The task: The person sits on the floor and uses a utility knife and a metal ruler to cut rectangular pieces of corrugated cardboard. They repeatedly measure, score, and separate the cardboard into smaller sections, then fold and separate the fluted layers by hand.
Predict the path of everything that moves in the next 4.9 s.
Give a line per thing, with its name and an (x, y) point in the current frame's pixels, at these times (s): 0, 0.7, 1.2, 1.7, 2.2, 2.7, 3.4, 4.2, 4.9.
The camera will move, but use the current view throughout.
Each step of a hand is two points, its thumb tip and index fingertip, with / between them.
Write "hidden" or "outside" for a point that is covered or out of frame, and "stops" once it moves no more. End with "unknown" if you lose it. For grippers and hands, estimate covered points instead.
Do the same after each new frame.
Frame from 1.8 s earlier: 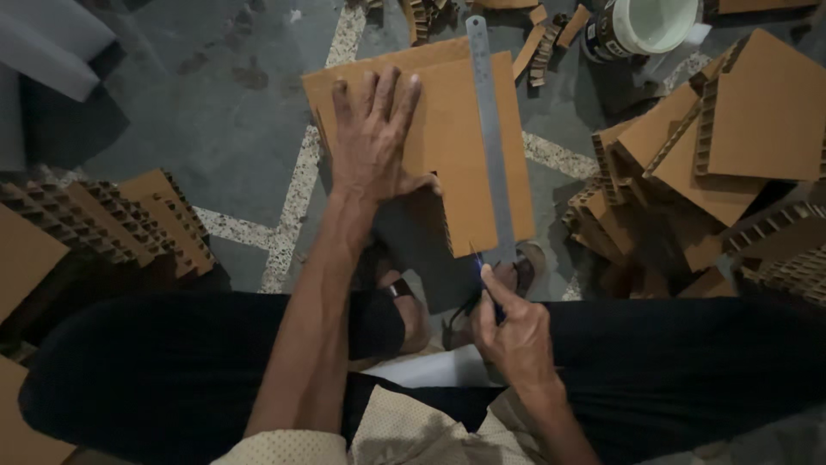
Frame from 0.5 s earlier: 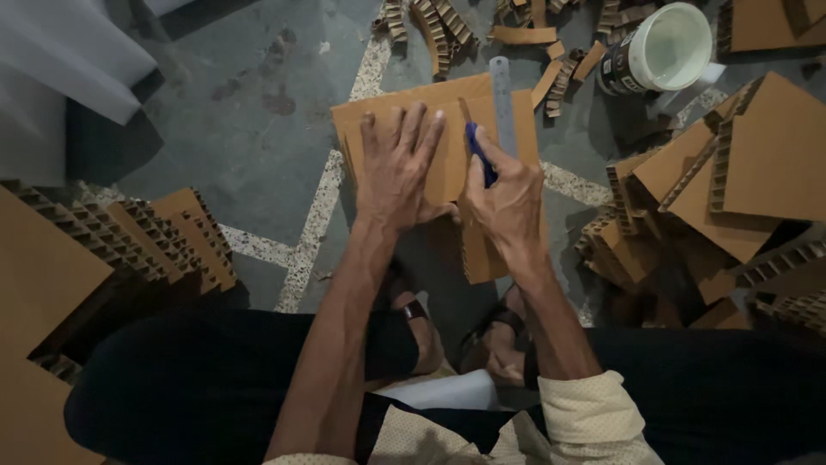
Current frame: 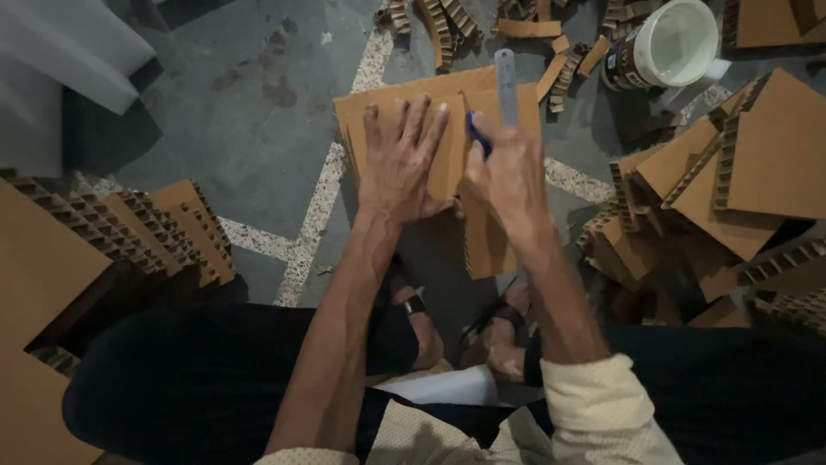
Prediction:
blue utility knife: (475, 130) (492, 248) (497, 287) (490, 296) (492, 208) (460, 142) (460, 139) (470, 208) (470, 220)
left hand: (449, 208)/(439, 107) (453, 212)/(438, 106) (454, 212)/(438, 106) (467, 218)/(440, 107) (456, 212)/(426, 100) (443, 197)/(423, 99) (434, 197)/(423, 100) (452, 203)/(425, 97) (449, 218)/(424, 96)
right hand: (481, 143)/(480, 121) (501, 265)/(497, 240) (502, 320)/(501, 293) (489, 320)/(496, 295) (493, 227)/(503, 192) (465, 155)/(470, 124) (462, 150)/(466, 120) (474, 228)/(477, 201) (470, 235)/(467, 214)

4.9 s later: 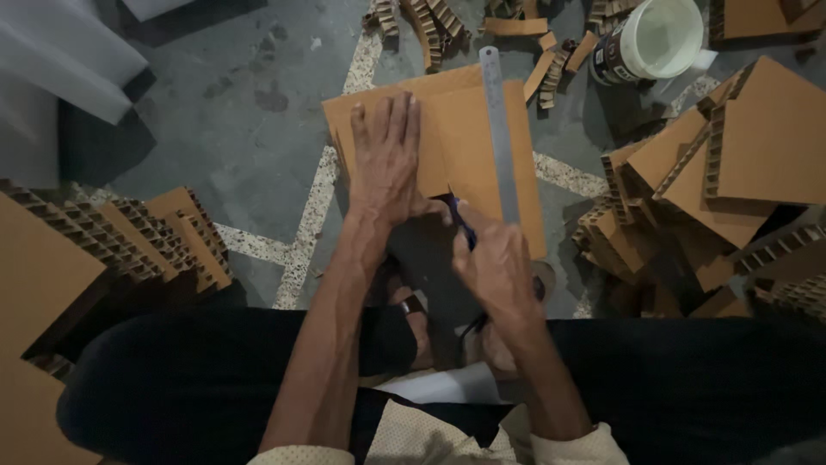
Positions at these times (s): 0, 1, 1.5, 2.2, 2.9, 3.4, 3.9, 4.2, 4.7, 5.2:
blue utility knife: (460, 217) (533, 273) (531, 268) (492, 159) (463, 122) (468, 138) (476, 207) (496, 239) (510, 212) (505, 215)
metal ruler: (502, 158) (506, 179) (515, 167) (503, 124) (503, 124) (503, 124) (503, 124) (503, 124) (516, 168) (501, 165)
left hand: (441, 217)/(408, 99) (434, 215)/(410, 102) (476, 267)/(416, 178) (457, 290)/(440, 174) (463, 292)/(441, 174) (437, 227)/(442, 170) (445, 264)/(444, 172) (456, 274)/(441, 176) (467, 201)/(436, 105) (471, 203)/(437, 101)
right hand: (460, 231)/(456, 211) (509, 272)/(519, 268) (499, 268)/(501, 261) (489, 172)/(499, 141) (466, 131)/(469, 106) (469, 147)/(470, 140) (478, 217)/(478, 196) (496, 243)/(499, 220) (494, 214)/(504, 200) (488, 217)/(496, 202)

